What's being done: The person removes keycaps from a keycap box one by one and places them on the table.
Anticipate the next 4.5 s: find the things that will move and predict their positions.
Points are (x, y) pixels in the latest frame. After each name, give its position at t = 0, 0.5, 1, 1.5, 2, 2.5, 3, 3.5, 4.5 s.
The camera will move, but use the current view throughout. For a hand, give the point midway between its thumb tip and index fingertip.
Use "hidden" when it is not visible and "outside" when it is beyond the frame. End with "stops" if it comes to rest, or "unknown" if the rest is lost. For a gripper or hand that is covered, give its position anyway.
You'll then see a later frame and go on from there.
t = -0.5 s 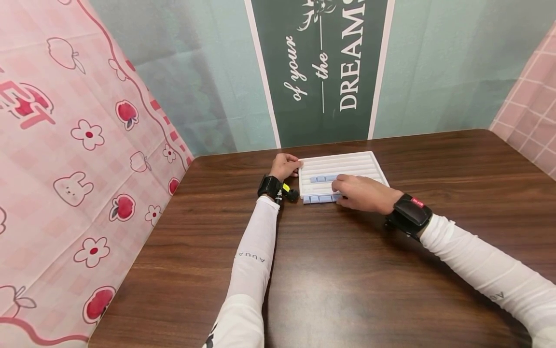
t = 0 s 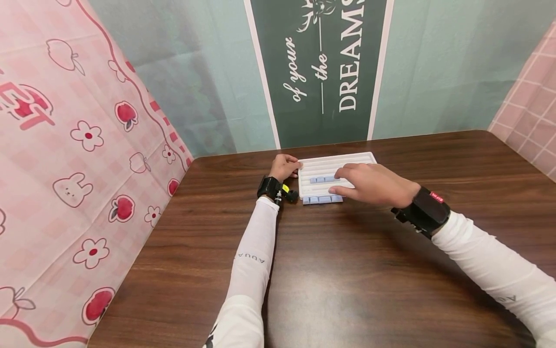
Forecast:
right hand: (341, 187) (347, 166) (357, 149) (363, 144) (360, 146) (346, 148) (338, 151) (338, 162) (336, 178)

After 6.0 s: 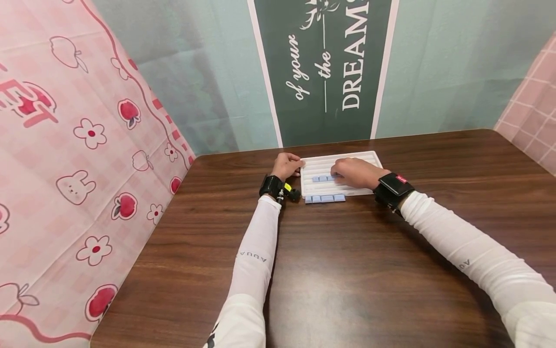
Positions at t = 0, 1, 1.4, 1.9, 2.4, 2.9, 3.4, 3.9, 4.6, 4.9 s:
wide light blue keycap: (332, 178) (332, 178) (333, 178) (333, 176) (334, 174) (334, 170) (339, 167) (344, 164) (356, 162) (360, 164)
right hand: (342, 179) (344, 179) (344, 179) (344, 177) (344, 175) (343, 172) (348, 170) (355, 167) (367, 167) (371, 169)

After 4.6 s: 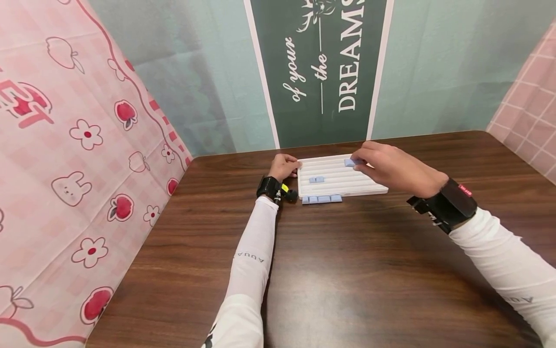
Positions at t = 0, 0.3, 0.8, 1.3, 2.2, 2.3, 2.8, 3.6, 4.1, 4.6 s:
wide light blue keycap: (352, 162) (356, 164) (354, 172) (350, 178) (349, 191) (349, 193) (349, 196) stops
right hand: (363, 168) (367, 169) (365, 178) (361, 184) (362, 195) (362, 196) (361, 200) stops

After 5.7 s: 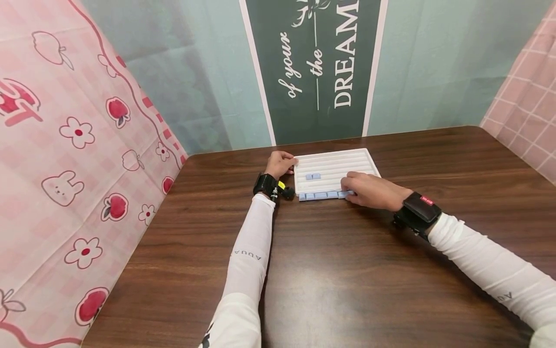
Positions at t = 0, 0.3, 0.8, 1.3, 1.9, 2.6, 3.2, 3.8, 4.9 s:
right hand: (354, 197) (354, 196) (354, 196) (354, 195) (364, 177) (380, 150) (382, 144) (378, 143) (348, 153)

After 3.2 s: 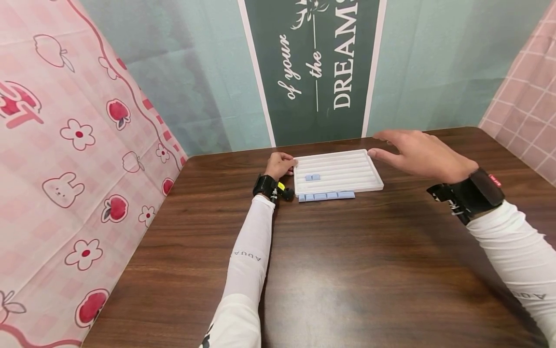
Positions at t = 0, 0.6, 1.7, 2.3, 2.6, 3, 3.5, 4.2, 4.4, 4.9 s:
right hand: (381, 145) (377, 144) (348, 154) (335, 163) (327, 169) (323, 174) stops

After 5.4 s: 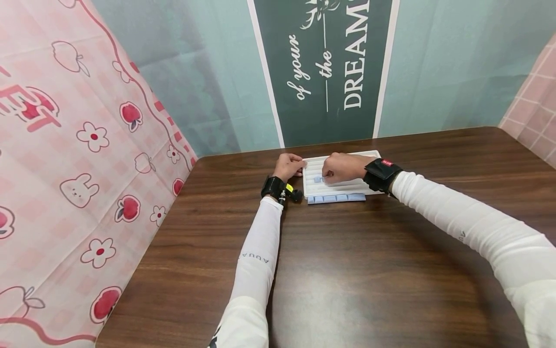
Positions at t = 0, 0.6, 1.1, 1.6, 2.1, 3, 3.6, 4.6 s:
small light blue keycap: (325, 180) (325, 179) (325, 179) (325, 179) (326, 178) (333, 173) (336, 168) (354, 150)
right hand: (333, 182) (333, 182) (331, 182) (332, 182) (333, 180) (338, 177) (340, 173) (360, 153)

